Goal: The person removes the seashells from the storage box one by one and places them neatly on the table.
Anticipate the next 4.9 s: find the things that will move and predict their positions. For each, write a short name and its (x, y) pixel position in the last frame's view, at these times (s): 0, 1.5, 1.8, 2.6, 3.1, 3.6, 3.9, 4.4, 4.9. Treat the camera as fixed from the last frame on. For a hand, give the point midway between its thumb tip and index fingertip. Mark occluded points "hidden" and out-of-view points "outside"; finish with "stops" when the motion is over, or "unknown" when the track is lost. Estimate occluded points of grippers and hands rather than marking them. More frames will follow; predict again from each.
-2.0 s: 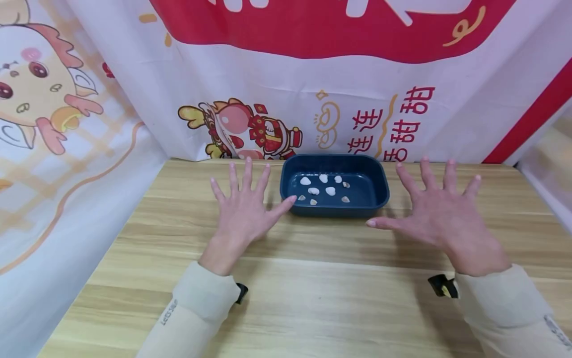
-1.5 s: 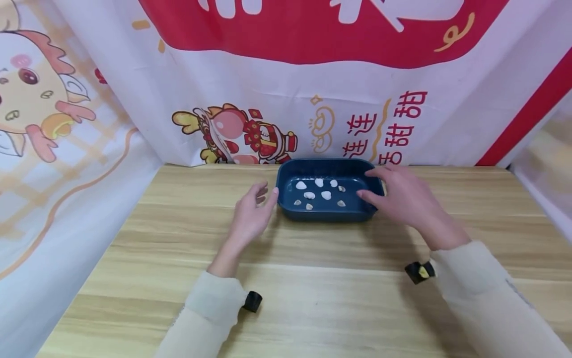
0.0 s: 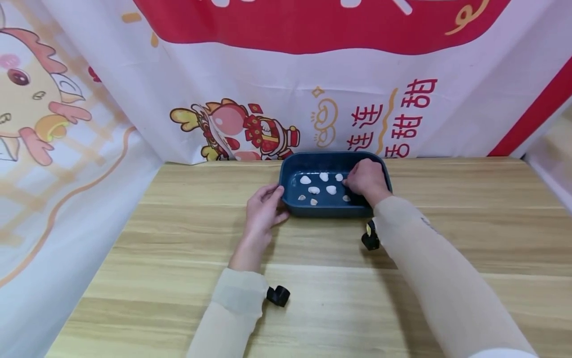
small beige seashell: (345, 183) (346, 184) (345, 183) (342, 181) (336, 175) (323, 184) (317, 195) (303, 218) (303, 233)
right hand: (342, 181) (343, 184) (345, 182) (340, 178) (334, 172) (322, 180) (315, 191) (303, 214) (302, 230)

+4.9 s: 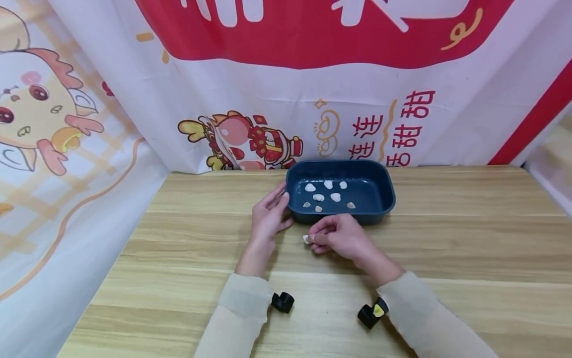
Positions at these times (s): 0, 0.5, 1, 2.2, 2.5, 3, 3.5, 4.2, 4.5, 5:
right hand: (305, 236) (302, 237) (301, 234) (302, 234) (302, 234) (303, 235) (304, 237) (328, 220) (335, 194) (336, 190)

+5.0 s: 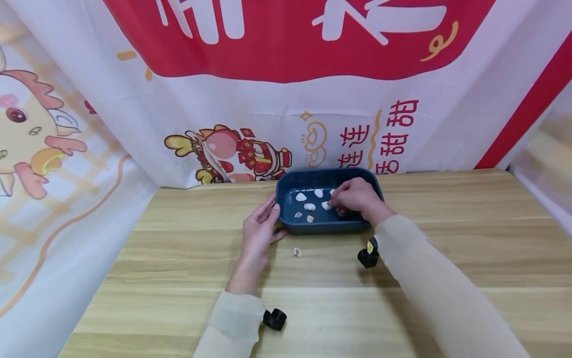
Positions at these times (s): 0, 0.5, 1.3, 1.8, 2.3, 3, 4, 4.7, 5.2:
white seashell: (325, 206) (324, 205) (324, 206) (324, 206) (321, 202) (327, 199) (328, 241) (331, 250) (333, 251)
right hand: (326, 200) (323, 203) (323, 205) (322, 203) (318, 197) (324, 193) (328, 235) (329, 242) (332, 245)

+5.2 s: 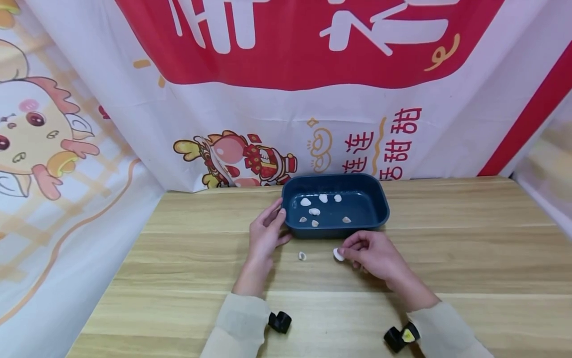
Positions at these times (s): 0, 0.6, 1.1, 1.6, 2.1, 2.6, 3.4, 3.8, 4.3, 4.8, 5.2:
right hand: (337, 249) (336, 249) (336, 249) (338, 249) (339, 248) (340, 244) (346, 236) (349, 220) (338, 207) (340, 215) (339, 216)

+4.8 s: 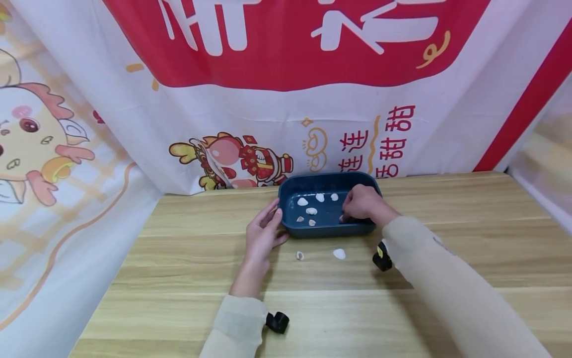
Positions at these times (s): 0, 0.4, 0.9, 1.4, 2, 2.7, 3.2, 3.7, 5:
small brown seashell: (342, 218) (341, 218) (334, 215) (333, 212) (331, 209) (328, 207) (328, 196) (334, 198) (374, 254)
right hand: (337, 214) (335, 215) (329, 212) (329, 210) (326, 208) (324, 205) (323, 193) (332, 193) (368, 249)

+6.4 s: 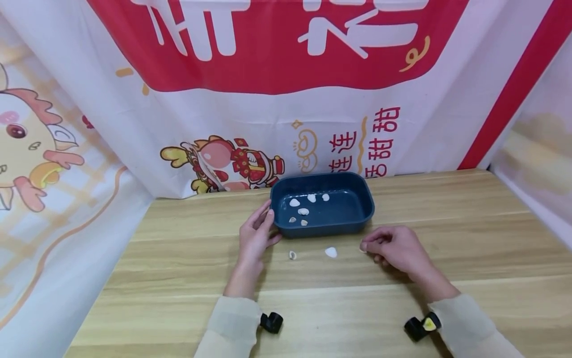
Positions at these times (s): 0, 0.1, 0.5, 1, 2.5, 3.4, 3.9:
right hand: (356, 242) (354, 242) (327, 221) (295, 211) (288, 216) stops

